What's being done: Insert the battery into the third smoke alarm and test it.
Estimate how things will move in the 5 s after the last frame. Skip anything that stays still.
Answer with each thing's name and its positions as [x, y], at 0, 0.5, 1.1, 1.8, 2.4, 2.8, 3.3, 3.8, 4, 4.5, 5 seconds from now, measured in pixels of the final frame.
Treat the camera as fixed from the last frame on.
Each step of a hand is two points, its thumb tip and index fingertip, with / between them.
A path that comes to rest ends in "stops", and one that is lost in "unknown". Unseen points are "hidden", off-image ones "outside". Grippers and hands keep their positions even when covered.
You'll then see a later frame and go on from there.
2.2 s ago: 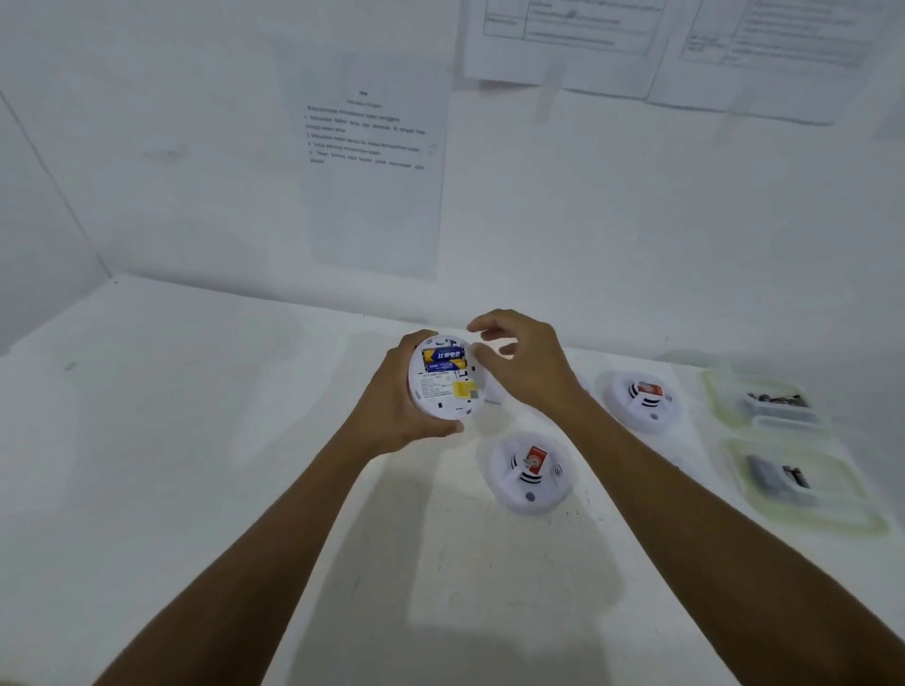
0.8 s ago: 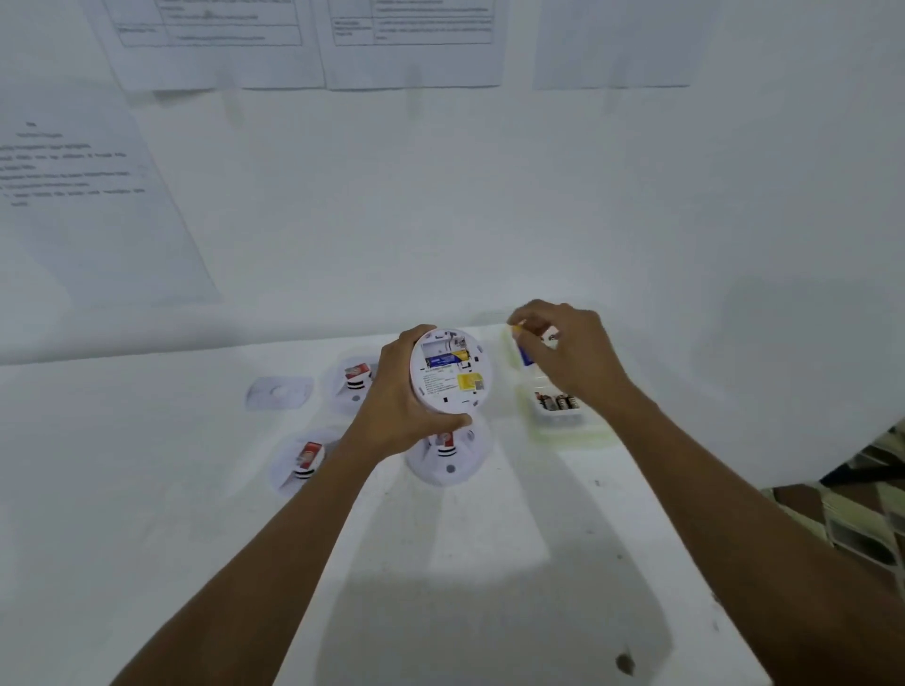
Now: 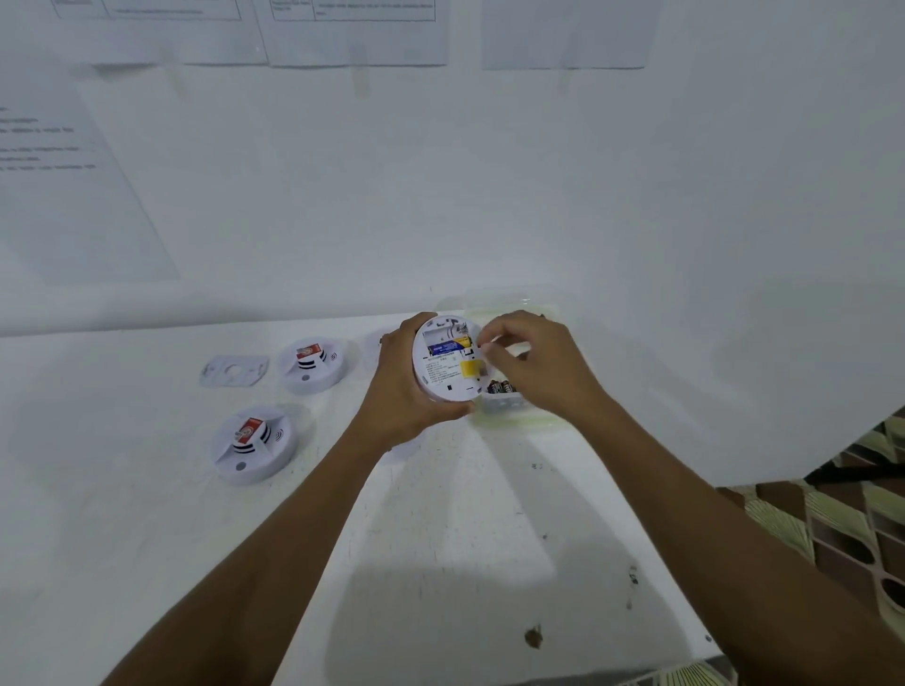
white round smoke alarm: [450, 358] [461, 353] [461, 350] [452, 333] [429, 326] [452, 324] [456, 325] [451, 318] [443, 317] [447, 319] [458, 340]
blue and yellow battery: [448, 347] [460, 342] [478, 321] [530, 385] stops
black and silver battery: hidden hidden hidden hidden hidden [476, 298] [454, 316] [448, 307] [439, 307] [443, 310] [449, 321]
black and silver battery: hidden hidden hidden hidden hidden hidden hidden hidden hidden [476, 268] [445, 313]
left hand: [476, 405]/[442, 323] [490, 388]/[456, 320] [491, 388]/[462, 319] [471, 379]/[438, 297] [450, 369]/[415, 293] [478, 365]/[451, 291] [484, 366]/[448, 295] [471, 361]/[440, 287] [465, 357]/[431, 285] [468, 363]/[442, 286] [480, 374]/[462, 306]
right hand: [489, 346]/[482, 345] [480, 343]/[476, 337] [491, 313]/[500, 309] [525, 323]/[522, 327] [495, 327]/[490, 322] [481, 293]/[491, 289] [475, 321]/[474, 311] [508, 308]/[507, 307] [503, 324]/[506, 318] [481, 268]/[483, 255] [438, 314]/[432, 306]

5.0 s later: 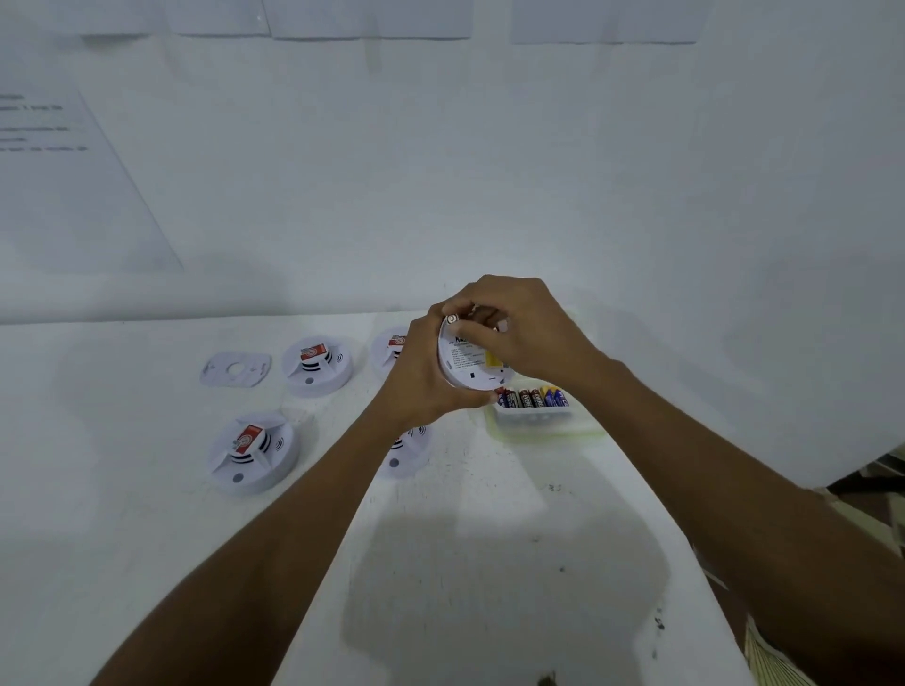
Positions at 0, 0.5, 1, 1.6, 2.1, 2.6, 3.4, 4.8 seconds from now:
white round smoke alarm: [474, 352] [479, 360] [468, 362] [416, 383] [189, 378] [88, 376] [138, 363] [123, 364]
white mounting plate: [236, 369] [236, 369] [236, 369] [236, 369] [228, 367] [220, 365] [138, 357] [119, 361]
black and silver battery: [465, 331] [473, 348] [463, 348] [413, 371] [182, 366] [82, 365] hidden hidden
black and silver battery: [461, 322] [475, 333] [465, 334] [411, 357] [179, 353] [79, 354] hidden hidden
left hand: [497, 390]/[480, 316] [504, 407]/[486, 314] [494, 421]/[471, 317] [435, 440]/[415, 337] [205, 436]/[189, 338] [98, 428]/[94, 341] [152, 406]/[169, 345] [142, 404]/[157, 336]
right hand: [453, 324]/[446, 314] [452, 326]/[465, 299] [469, 350]/[471, 309] [432, 387]/[440, 350] [282, 356]/[278, 346] [214, 370]/[216, 343] [122, 363]/[153, 347] [99, 357]/[127, 342]

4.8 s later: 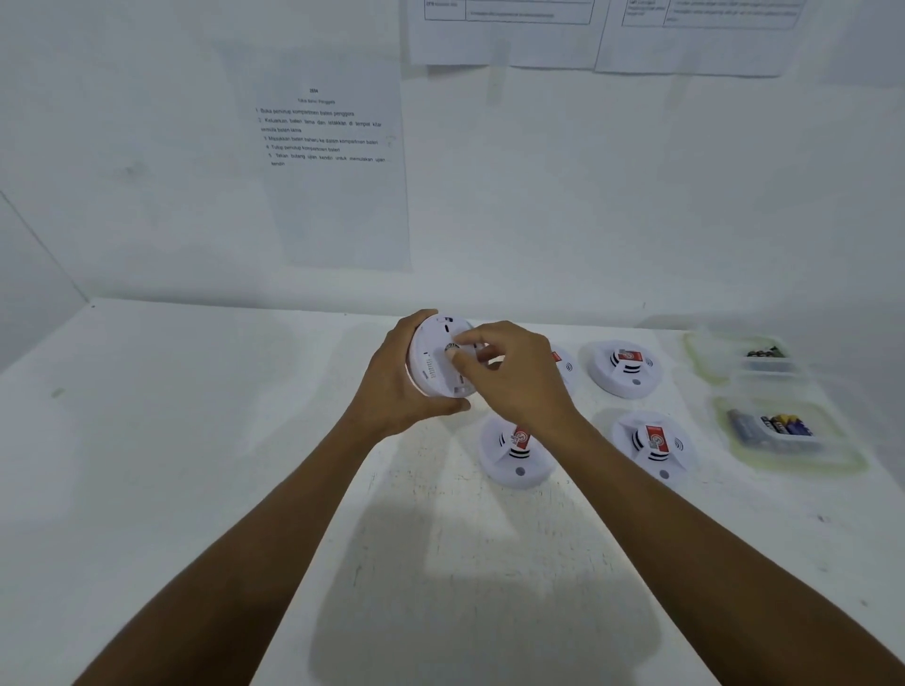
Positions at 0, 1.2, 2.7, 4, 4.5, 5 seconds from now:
white round smoke alarm: [445, 356] [428, 358] [393, 403] stops
left hand: [483, 394]/[456, 332] [428, 348]/[411, 318] [381, 409]/[379, 377] stops
right hand: [449, 348]/[455, 337] [438, 356]/[449, 322] [399, 425]/[419, 379] [415, 415]/[422, 382] stops

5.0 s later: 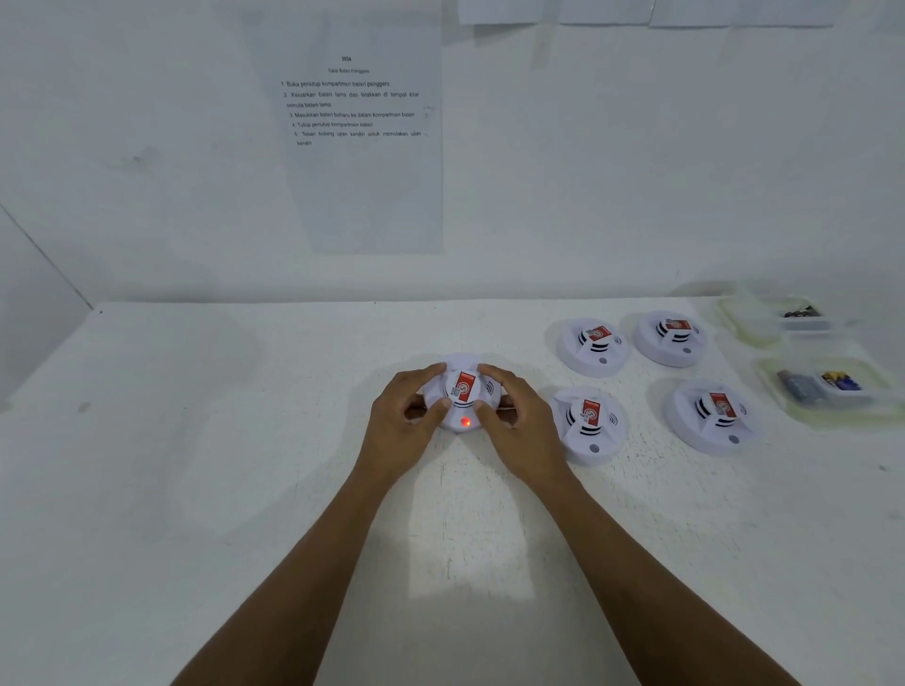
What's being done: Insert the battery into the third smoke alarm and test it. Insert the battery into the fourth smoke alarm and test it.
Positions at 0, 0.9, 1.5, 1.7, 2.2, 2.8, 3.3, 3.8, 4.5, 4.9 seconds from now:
white round smoke alarm: [464, 392] [461, 391] [460, 390] [461, 390] [463, 373] [500, 342] [538, 344] stops
white round smoke alarm: [594, 347] [594, 347] [594, 347] [594, 347] [594, 347] [594, 347] [588, 346] [602, 332] [633, 330] [633, 322]
left hand: [444, 397]/[436, 369] [445, 397]/[438, 366] [445, 400]/[437, 366] [444, 399]/[436, 367] [451, 383]/[438, 354] [491, 349]/[477, 323] [620, 367]/[598, 320] [636, 329]/[612, 299] [678, 384]/[648, 286] [676, 371]/[645, 278]
right hand: [478, 400]/[482, 367] [478, 402]/[481, 367] [477, 401]/[479, 365] [477, 401]/[481, 365] [478, 376]/[481, 347] [543, 340]/[537, 324] [683, 332]/[665, 323] [656, 343]/[646, 311] [700, 321]/[684, 299] [715, 324]/[703, 296]

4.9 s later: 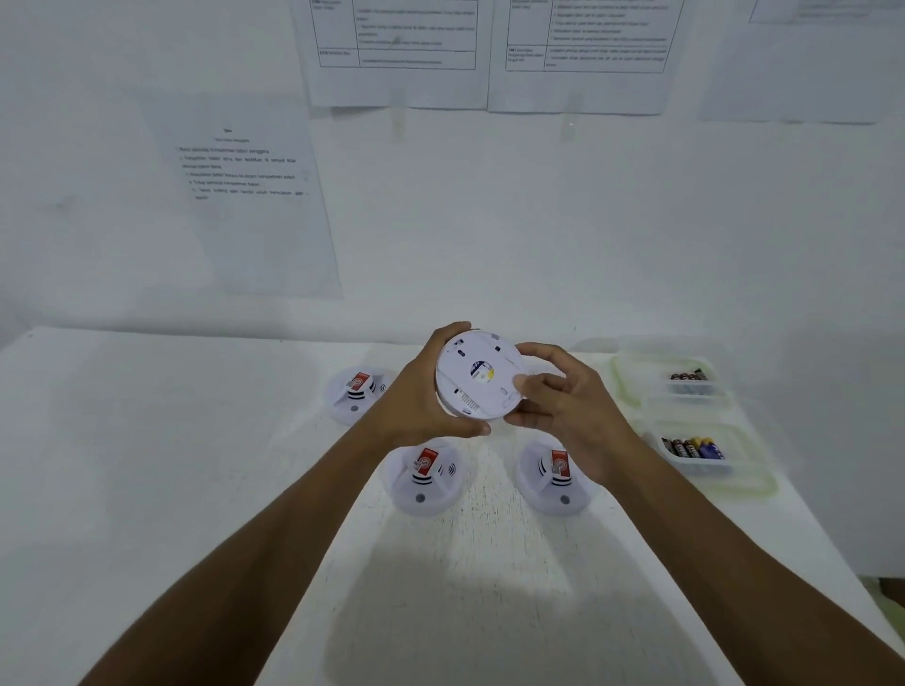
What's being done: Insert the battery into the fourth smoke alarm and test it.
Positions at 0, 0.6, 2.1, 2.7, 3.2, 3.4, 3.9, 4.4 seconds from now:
white round smoke alarm: [478, 375] [478, 373] [472, 383] [471, 385] [463, 386] [437, 378] [421, 378] [467, 376]
white mounting plate: [479, 373] [481, 372] [477, 381] [477, 383] [488, 370] [515, 355] [476, 397] hidden
blue and yellow battery: hidden hidden hidden hidden [454, 365] [425, 356] [406, 355] [457, 350]
blue and yellow battery: hidden hidden hidden hidden [460, 375] [431, 368] [412, 366] [466, 359]
left hand: [488, 426]/[472, 333] [488, 423]/[480, 337] [488, 425]/[478, 353] [486, 428]/[479, 358] [468, 430]/[462, 360] [448, 427]/[434, 347] [426, 426]/[413, 341] [472, 419]/[465, 338]
right hand: [517, 381]/[514, 354] [500, 376]/[511, 344] [459, 403]/[476, 325] [461, 404]/[478, 331] [482, 377]/[481, 332] [514, 362]/[512, 332] [477, 382]/[473, 366] [441, 355]/[461, 308]

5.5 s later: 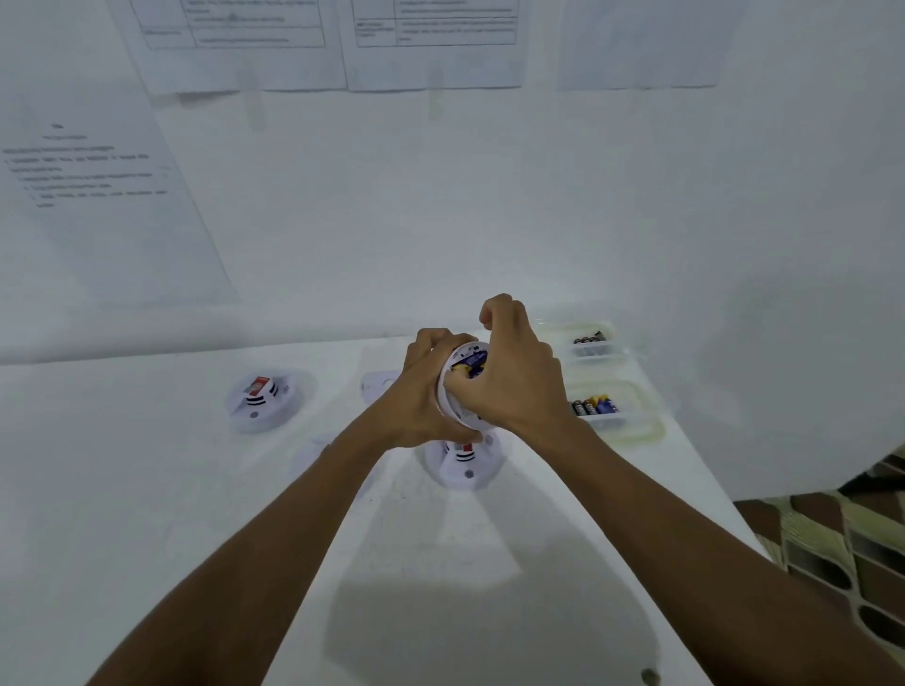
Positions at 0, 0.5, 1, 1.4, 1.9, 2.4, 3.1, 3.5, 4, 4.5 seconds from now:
white round smoke alarm: [471, 385] [520, 386] [549, 377] [557, 376] [559, 375] [560, 375] [557, 370] [550, 370] [555, 369] [544, 349]
blue and yellow battery: [470, 365] [524, 359] [628, 399] stops
blue and yellow battery: hidden [518, 376] [553, 365] [562, 365] [563, 363] [560, 365] [561, 359] [598, 339] [623, 368] [646, 395]
left hand: [490, 436]/[474, 350] [538, 431]/[522, 343] [558, 430]/[550, 335] [566, 430]/[555, 338] [567, 427]/[558, 340] [575, 419]/[565, 342] [581, 405]/[561, 340] [562, 421]/[544, 329] [568, 418]/[550, 327] [553, 398]/[539, 313]
right hand: [459, 367]/[482, 322] [513, 360]/[506, 351] [610, 380]/[618, 385] [618, 391]/[609, 386] [613, 371]/[601, 366] [574, 357]/[566, 354] [571, 348]/[575, 348] [596, 331]/[602, 324] [618, 385]/[623, 392] [578, 335]/[576, 329]

